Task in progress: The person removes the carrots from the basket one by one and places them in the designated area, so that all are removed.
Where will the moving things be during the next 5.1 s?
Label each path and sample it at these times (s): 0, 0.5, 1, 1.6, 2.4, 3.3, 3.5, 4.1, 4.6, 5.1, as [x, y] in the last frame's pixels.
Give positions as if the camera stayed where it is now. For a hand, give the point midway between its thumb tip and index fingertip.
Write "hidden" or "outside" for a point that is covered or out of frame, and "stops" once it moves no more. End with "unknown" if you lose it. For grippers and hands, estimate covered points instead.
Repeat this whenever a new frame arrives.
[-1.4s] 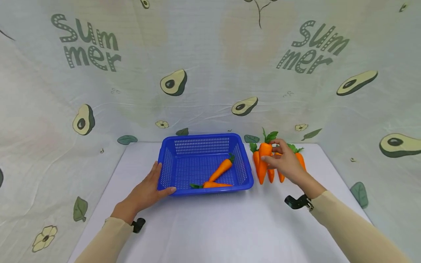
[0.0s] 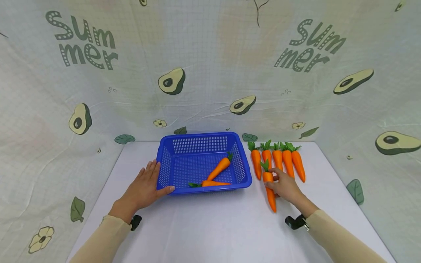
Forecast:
orange toy carrot with green leaves: [221, 167] [221, 167] [221, 167] [221, 167] [221, 167] [221, 167] [221, 167] [219, 168] [216, 163] [216, 157]
right hand: [270, 180] [269, 182] [269, 182] [272, 176] [225, 154] [220, 161] [219, 163] [223, 165] [223, 160] [223, 157]

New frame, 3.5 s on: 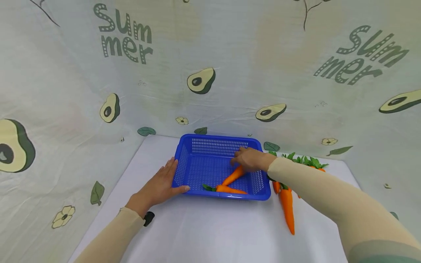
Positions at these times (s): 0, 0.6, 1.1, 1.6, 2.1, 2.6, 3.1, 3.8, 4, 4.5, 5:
orange toy carrot with green leaves: [236, 174] [236, 174] [234, 168] [236, 163] [239, 163] [247, 161] [260, 163] [284, 168] [290, 171] [300, 171] [307, 171]
right hand: [238, 169] [242, 172] [243, 167] [245, 165] [246, 164] [257, 162] [273, 164] [297, 171] [302, 174] [312, 169] [316, 165]

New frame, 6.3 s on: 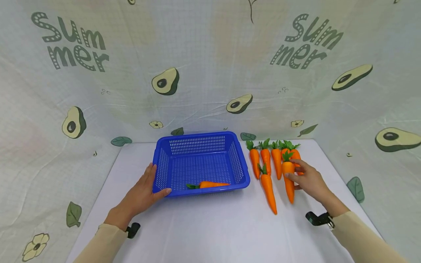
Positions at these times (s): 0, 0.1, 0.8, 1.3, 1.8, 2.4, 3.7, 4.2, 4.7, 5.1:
orange toy carrot with green leaves: [289, 179] [288, 182] [283, 192] [281, 192] [280, 192] [278, 195] stops
right hand: [291, 169] [289, 172] [284, 183] [282, 184] [282, 185] [284, 178] [205, 176] [208, 183] [208, 185] [207, 187]

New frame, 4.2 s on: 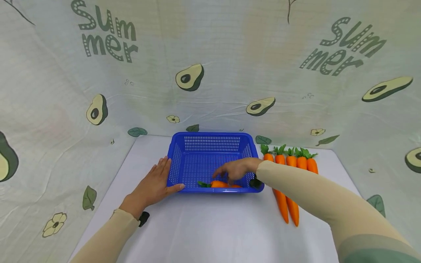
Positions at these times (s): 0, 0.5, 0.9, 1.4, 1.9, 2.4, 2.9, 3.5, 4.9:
orange toy carrot with green leaves: [223, 185] [223, 185] [222, 185] [223, 185] [222, 182] [219, 171] [226, 161] [247, 155] [310, 200]
right hand: [221, 184] [220, 186] [219, 188] [218, 188] [215, 183] [213, 168] [220, 155] [245, 147] [310, 193]

